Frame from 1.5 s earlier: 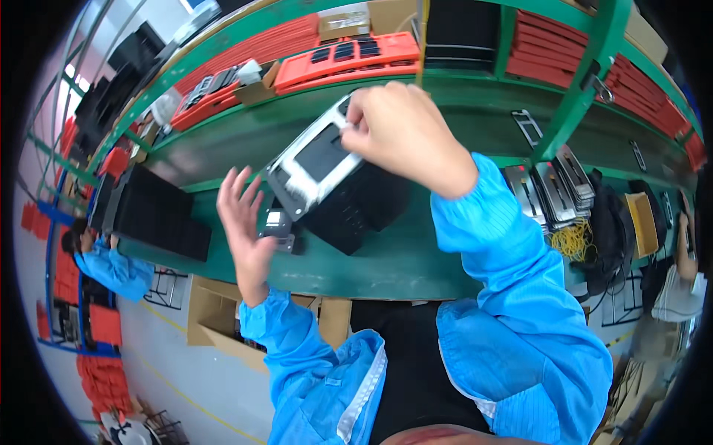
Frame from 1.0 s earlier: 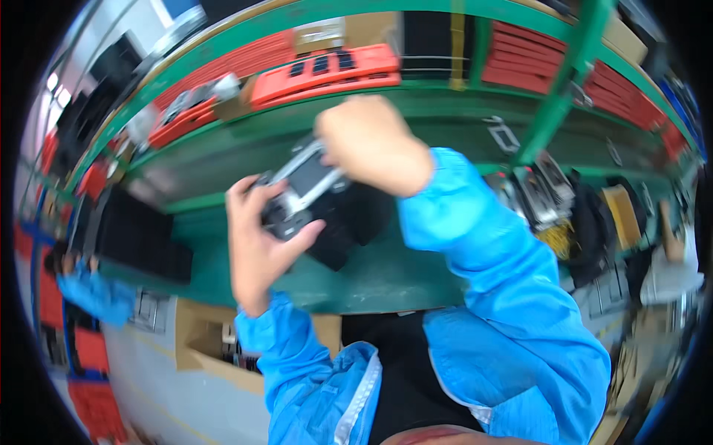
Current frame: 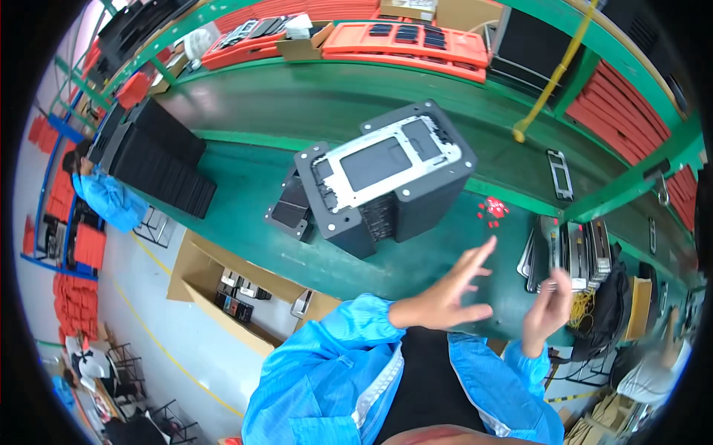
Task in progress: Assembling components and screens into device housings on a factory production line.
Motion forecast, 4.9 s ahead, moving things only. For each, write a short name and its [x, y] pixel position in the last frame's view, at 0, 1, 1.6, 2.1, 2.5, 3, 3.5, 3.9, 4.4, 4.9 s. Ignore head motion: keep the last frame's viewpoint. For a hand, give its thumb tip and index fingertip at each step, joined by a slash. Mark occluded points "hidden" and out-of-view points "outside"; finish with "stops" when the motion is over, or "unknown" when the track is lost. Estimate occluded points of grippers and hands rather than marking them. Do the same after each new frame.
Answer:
phone screen with silver back: [545, 251] [482, 254] [469, 230] [476, 224] [423, 134] [423, 132] [413, 151] [413, 150] [408, 151] [410, 156]
left hand: [489, 306]/[491, 241] [477, 294]/[491, 253] [469, 254]/[467, 219] [405, 220]/[440, 201] [362, 217]/[301, 108] [395, 159]/[371, 92] [383, 173]/[368, 99] [386, 177]/[368, 106] [376, 177]/[362, 107] [320, 190]/[325, 144]
right hand: [551, 282]/[555, 269] [506, 255]/[501, 254] [499, 202]/[503, 202] [472, 275]/[450, 244] [496, 193]/[489, 170] [472, 168]/[478, 118] [453, 184]/[448, 142] [451, 183]/[446, 142] [449, 187]/[444, 147] [472, 182]/[478, 150]

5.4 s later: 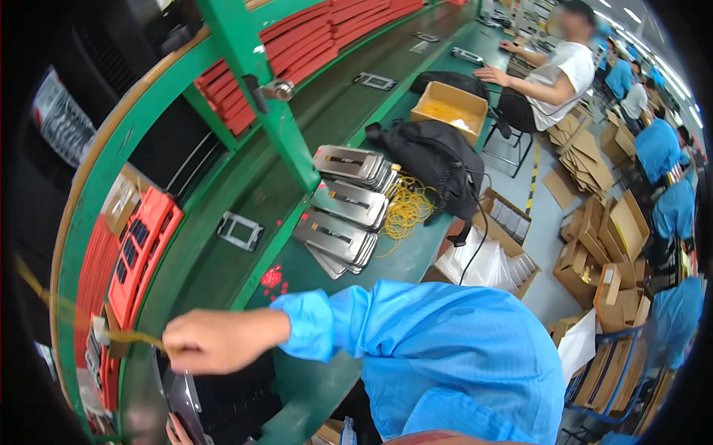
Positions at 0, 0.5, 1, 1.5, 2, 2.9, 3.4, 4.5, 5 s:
phone screen with silver back: [184, 400] [184, 400] [184, 400] [184, 400] [176, 390] [237, 434] [241, 440] hidden hidden
black fixture tray: [188, 403] [188, 403] [188, 403] [188, 403] [183, 393] [236, 437] [241, 441] stops
metal pin tool on yellow cord: [169, 349] [199, 423] [197, 415] [229, 420] [190, 428] [136, 293] stops
left hand: [207, 439]/[169, 414] [215, 434]/[170, 412] [216, 430]/[174, 413] [218, 427]/[174, 411] [200, 419]/[168, 402] [241, 419]/[223, 430] [243, 424]/[229, 438] [245, 423]/[224, 436] [245, 424]/[222, 435]
right hand: [183, 373]/[190, 361] [212, 439]/[235, 435] [205, 423]/[234, 418] [237, 424]/[260, 415] [185, 418]/[225, 425] [282, 322]/[266, 305] [341, 318]/[336, 316] stops

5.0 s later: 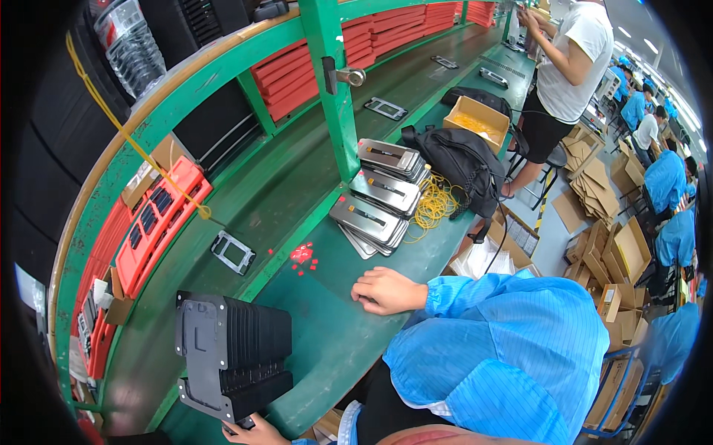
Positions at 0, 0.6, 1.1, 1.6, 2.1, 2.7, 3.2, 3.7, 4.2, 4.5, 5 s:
white and black phone housing: [233, 253] [233, 253] [210, 261] [230, 216] [182, 364] [202, 370] [201, 353] stops
phone screen with silver back: [367, 218] [367, 218] [367, 218] [367, 218] [367, 218] [367, 218] [367, 218] [355, 214] [409, 240] [393, 273] [371, 269]
black fixture tray: [239, 424] [244, 423] [236, 413] [232, 411] [231, 418] [231, 418] [231, 418] [231, 418] hidden hidden hidden
left hand: [246, 406]/[219, 415] [250, 416]/[220, 417] [255, 410]/[222, 414] [252, 410]/[218, 417] [240, 388]/[157, 381] [240, 386]/[170, 385] [231, 398]/[184, 396] [336, 377]/[329, 363] [322, 254]/[321, 244] [309, 249]/[316, 242] [295, 255]/[309, 248]
right hand: [366, 302]/[361, 299] [344, 301]/[341, 298] [223, 253]/[219, 252] [242, 203]/[249, 201] [191, 304]/[190, 299] [201, 325]/[201, 316] [259, 343]/[240, 336] [382, 238]/[371, 226] [439, 247]/[430, 233] [419, 273]/[408, 261] [397, 267]/[384, 257]

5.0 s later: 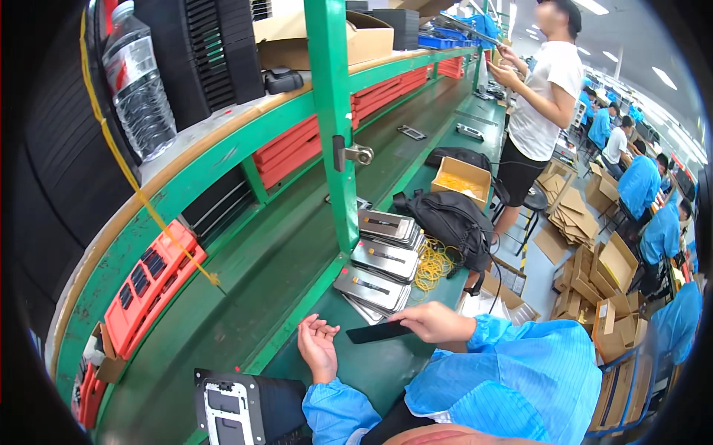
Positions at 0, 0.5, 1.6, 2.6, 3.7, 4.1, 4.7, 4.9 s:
phone screen with silver back: [379, 332] [466, 79] outside [369, 29] [403, 202] [323, 326] [343, 352] [307, 348]
right hand: [404, 326]/[391, 318] [493, 96]/[489, 81] [382, 14]/[368, 5] [382, 32]/[358, 26] [447, 233]/[431, 218] [363, 351]/[344, 344] [340, 346]/[338, 347] [320, 305]/[318, 308]

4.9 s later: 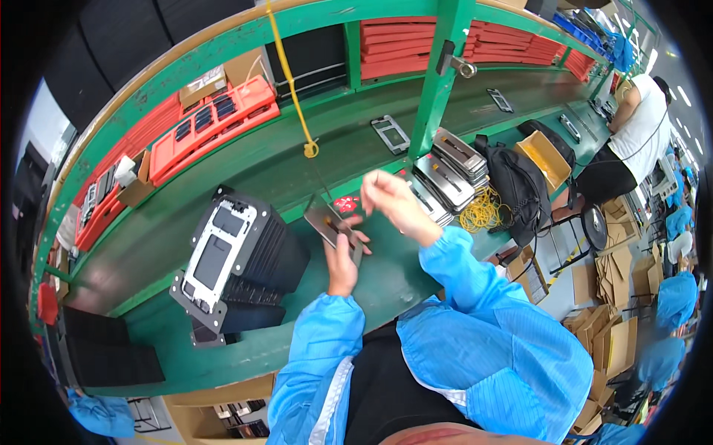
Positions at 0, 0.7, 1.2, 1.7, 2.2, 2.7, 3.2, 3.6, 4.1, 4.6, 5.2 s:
white and black phone housing: [390, 133] [390, 133] [390, 133] [390, 133] [390, 133] [390, 133] [390, 133] [390, 133] [390, 133] [343, 152] [319, 170]
phone screen with silver back: [332, 228] [324, 242] [200, 240] [217, 242] [218, 244] [218, 254] [219, 252] [216, 254] [182, 310] hidden hidden
black fixture tray: [222, 258] [222, 258] [222, 258] [222, 258] [222, 258] [222, 258] [222, 258] [217, 263] [184, 316] [186, 294] hidden
metal pin tool on yellow cord: [311, 150] [311, 150] [311, 150] [311, 150] [311, 150] [311, 150] [231, 285] [241, 318] [299, 154] [294, 131] [294, 131]
left hand: [349, 234]/[340, 213] [299, 292]/[313, 245] [214, 262]/[171, 238] [235, 260]/[178, 228] [234, 266]/[177, 237] [213, 306]/[185, 278] [236, 314]/[196, 271] [238, 309]/[194, 271] [196, 317]/[172, 313] [206, 331]/[172, 316] [209, 306]/[184, 286]
right hand: [366, 188]/[363, 191] [355, 287]/[336, 293] [264, 169]/[250, 160] [279, 232]/[246, 201] [278, 236]/[244, 211] [312, 174]/[301, 152] [279, 298]/[283, 295] [268, 333]/[271, 310] [316, 127]/[305, 153] [338, 153]/[342, 144] [328, 159]/[328, 154]

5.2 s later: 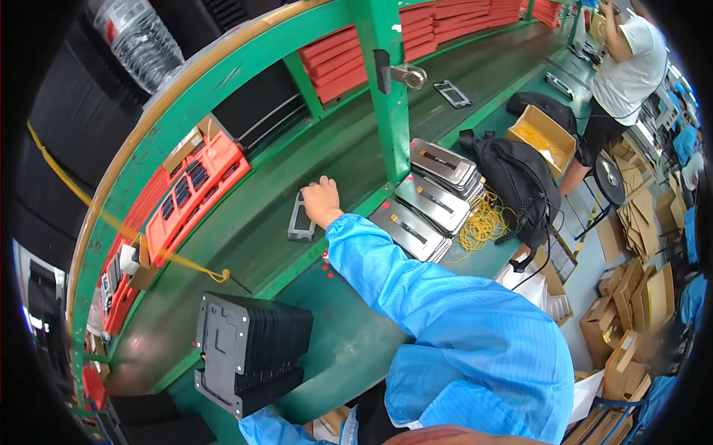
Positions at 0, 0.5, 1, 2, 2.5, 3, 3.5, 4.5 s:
white and black phone housing: [303, 216] [293, 183] [210, 342] [219, 361] stops
phone screen with silver back: [407, 230] [407, 230] [407, 230] [395, 231] [330, 347] [344, 356] [296, 385] [211, 341]
left hand: [237, 368]/[210, 355] [218, 348]/[194, 332] [202, 390]/[173, 363] [289, 431]/[281, 411] [369, 361]/[336, 327] [375, 369]/[351, 343] [287, 416]/[310, 364] [223, 354]/[177, 335]
right hand: [309, 200]/[309, 194] [311, 174]/[318, 174] [225, 299]/[228, 289] [397, 237]/[390, 222] [364, 341]/[344, 337] [347, 338]/[348, 339] [312, 346]/[299, 340] [261, 331]/[215, 300]

